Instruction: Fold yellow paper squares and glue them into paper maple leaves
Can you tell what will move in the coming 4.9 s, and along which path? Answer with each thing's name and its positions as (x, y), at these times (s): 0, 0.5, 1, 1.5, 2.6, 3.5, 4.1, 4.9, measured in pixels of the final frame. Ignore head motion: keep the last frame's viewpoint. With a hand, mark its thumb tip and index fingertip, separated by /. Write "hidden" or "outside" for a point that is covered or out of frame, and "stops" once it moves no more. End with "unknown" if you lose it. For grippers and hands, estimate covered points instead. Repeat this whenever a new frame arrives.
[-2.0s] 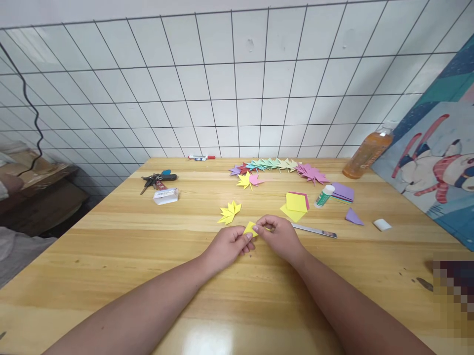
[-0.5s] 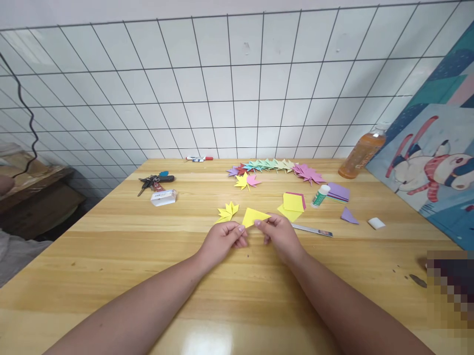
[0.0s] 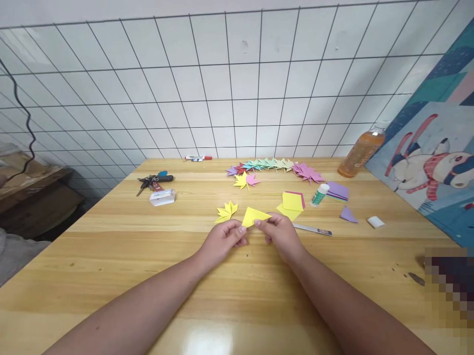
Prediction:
left hand: (246, 227)/(248, 234) (237, 218)/(248, 226) (240, 221)/(244, 217) (245, 230)/(247, 221) (247, 227)/(251, 237) (251, 230)/(251, 234) stops
right hand: (255, 219)/(261, 227) (254, 221)/(257, 225) (256, 227)/(249, 214) (262, 235)/(248, 232) (254, 223)/(257, 226) (251, 225)/(253, 225) (248, 228)/(248, 227) (251, 221)/(256, 233)

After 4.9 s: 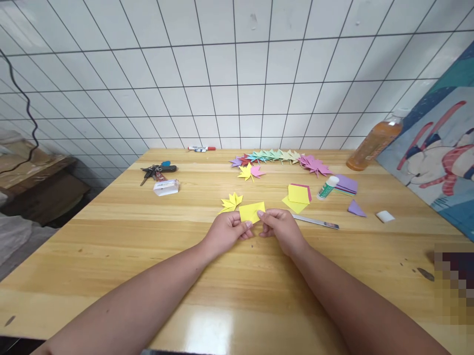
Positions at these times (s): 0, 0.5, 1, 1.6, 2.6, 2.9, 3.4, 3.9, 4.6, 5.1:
folded yellow paper square: (252, 213) (257, 221) (262, 213) (258, 226) (258, 227) (258, 226) (261, 226) (264, 223) (259, 227) (259, 232)
left hand: (256, 223)/(253, 227) (256, 229)/(250, 236) (251, 218)/(251, 222) (254, 222)/(253, 229) (252, 219)/(250, 230) (254, 221)/(251, 228) (255, 224)/(251, 229) stops
right hand: (256, 213)/(261, 225) (256, 225)/(256, 205) (257, 215)/(261, 211) (257, 220)/(252, 218) (256, 220)/(253, 222) (259, 223)/(252, 222) (260, 223)/(253, 221) (261, 221)/(255, 216) (256, 223)/(251, 215) (257, 224)/(255, 227)

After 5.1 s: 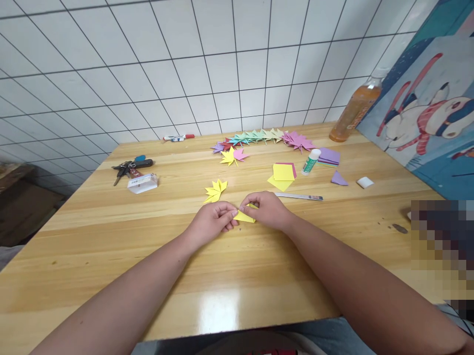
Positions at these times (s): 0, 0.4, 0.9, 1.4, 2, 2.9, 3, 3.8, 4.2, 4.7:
folded yellow paper square: (245, 215) (247, 217) (245, 206) (247, 201) (246, 199) (245, 199) (246, 199) (239, 209) (238, 213) (237, 217)
left hand: (240, 212)/(238, 217) (241, 214)/(239, 218) (237, 207)/(236, 212) (234, 203)/(235, 214) (234, 203)/(238, 215) (233, 202)/(234, 213) (232, 201)/(233, 212) (237, 207)/(235, 204) (236, 208)/(233, 203) (228, 199)/(234, 205)
right hand: (242, 208)/(241, 211) (243, 209)/(242, 213) (242, 207)/(242, 204) (248, 200)/(250, 200) (245, 199)/(247, 200) (243, 198)/(247, 198) (244, 197)/(247, 197) (239, 209)/(243, 206) (240, 207)/(241, 203) (240, 207)/(239, 208)

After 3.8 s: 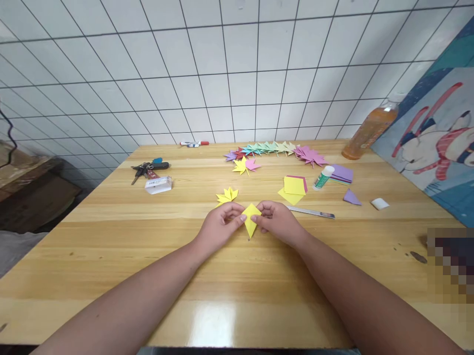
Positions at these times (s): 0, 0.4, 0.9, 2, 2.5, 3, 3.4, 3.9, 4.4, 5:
folded yellow paper square: (250, 219) (249, 223) (248, 227) (251, 226) (250, 216) (248, 218) (246, 223) (244, 221) (242, 212) (244, 217)
left hand: (249, 217)/(246, 214) (248, 217)/(244, 212) (241, 208)/(244, 215) (249, 217)/(247, 225) (247, 214)/(245, 224) (244, 214)/(245, 208) (246, 222)/(250, 211) (238, 224)/(244, 209) (232, 202)/(239, 198) (246, 212)/(243, 214)
right hand: (250, 219)/(253, 216) (251, 217)/(251, 213) (251, 217)/(250, 218) (252, 214)/(256, 220) (252, 223)/(245, 209) (253, 218)/(246, 212) (250, 219)/(242, 215) (251, 214)/(250, 215) (259, 222)/(247, 209) (249, 218)/(249, 207)

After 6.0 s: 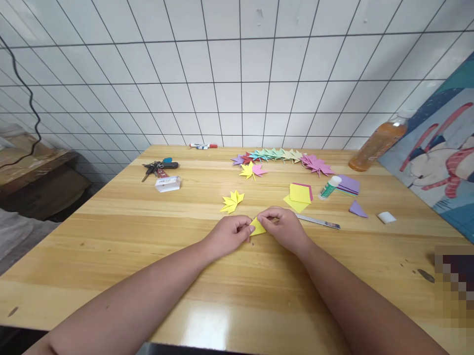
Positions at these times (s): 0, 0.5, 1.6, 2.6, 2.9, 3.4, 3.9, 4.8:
left hand: (254, 228)/(250, 239) (254, 223)/(248, 238) (256, 228)/(243, 232) (256, 223)/(254, 230) stops

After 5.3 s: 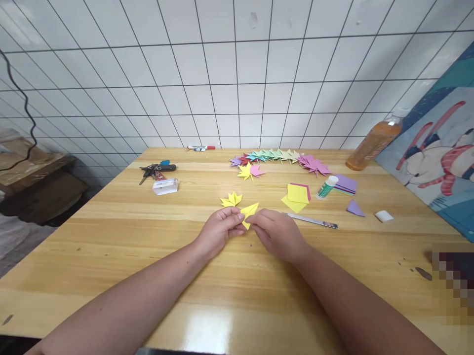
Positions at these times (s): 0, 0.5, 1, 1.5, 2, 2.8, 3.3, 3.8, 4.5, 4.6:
folded yellow paper square: (248, 214) (250, 215) (252, 210) (252, 211) (250, 210) (258, 219) (252, 219) (254, 222) stops
left hand: (247, 216)/(243, 216) (247, 217)/(245, 218) (250, 216)/(248, 218) (254, 221)/(250, 225) (252, 220)/(246, 223) (257, 228)/(250, 233) (251, 220)/(248, 224) (250, 225)/(252, 229) stops
right hand: (257, 227)/(247, 224) (255, 228)/(248, 226) (252, 219)/(252, 220) (254, 218)/(255, 219) (250, 220)/(253, 222) (249, 222)/(253, 226) (254, 221)/(256, 226) (254, 221)/(258, 228) (252, 224)/(251, 227) (251, 224)/(252, 228)

